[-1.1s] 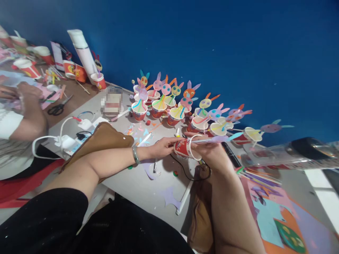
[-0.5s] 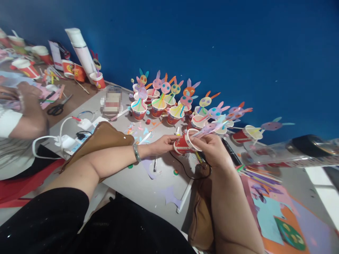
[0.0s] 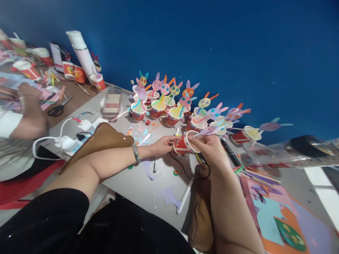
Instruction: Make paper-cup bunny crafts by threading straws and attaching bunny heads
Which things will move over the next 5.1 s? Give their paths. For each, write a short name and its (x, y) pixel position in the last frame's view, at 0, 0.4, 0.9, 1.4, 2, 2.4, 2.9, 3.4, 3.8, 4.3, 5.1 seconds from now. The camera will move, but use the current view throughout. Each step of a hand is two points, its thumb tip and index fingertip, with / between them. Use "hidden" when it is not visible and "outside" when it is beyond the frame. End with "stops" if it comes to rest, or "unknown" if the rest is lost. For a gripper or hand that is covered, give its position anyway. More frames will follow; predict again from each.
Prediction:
red paper cup with purple bunny head on a straw: (187, 143) (187, 140) (188, 143) (189, 140) (186, 131) (187, 128) (187, 129) (186, 127) stops
left hand: (184, 152)/(189, 141) (185, 151)/(189, 142) (186, 155)/(189, 145) (184, 152)/(187, 145) (181, 142)/(185, 135) (180, 137)/(184, 128) (180, 138)/(183, 128) (178, 138)/(180, 127) (181, 142)/(183, 128) stops
right hand: (184, 137)/(186, 141) (193, 132)/(194, 137) (193, 132)/(196, 139) (204, 130)/(200, 135) (192, 135)/(198, 120) (195, 135)/(199, 126) (196, 135)/(201, 130) (196, 133)/(199, 131) stops

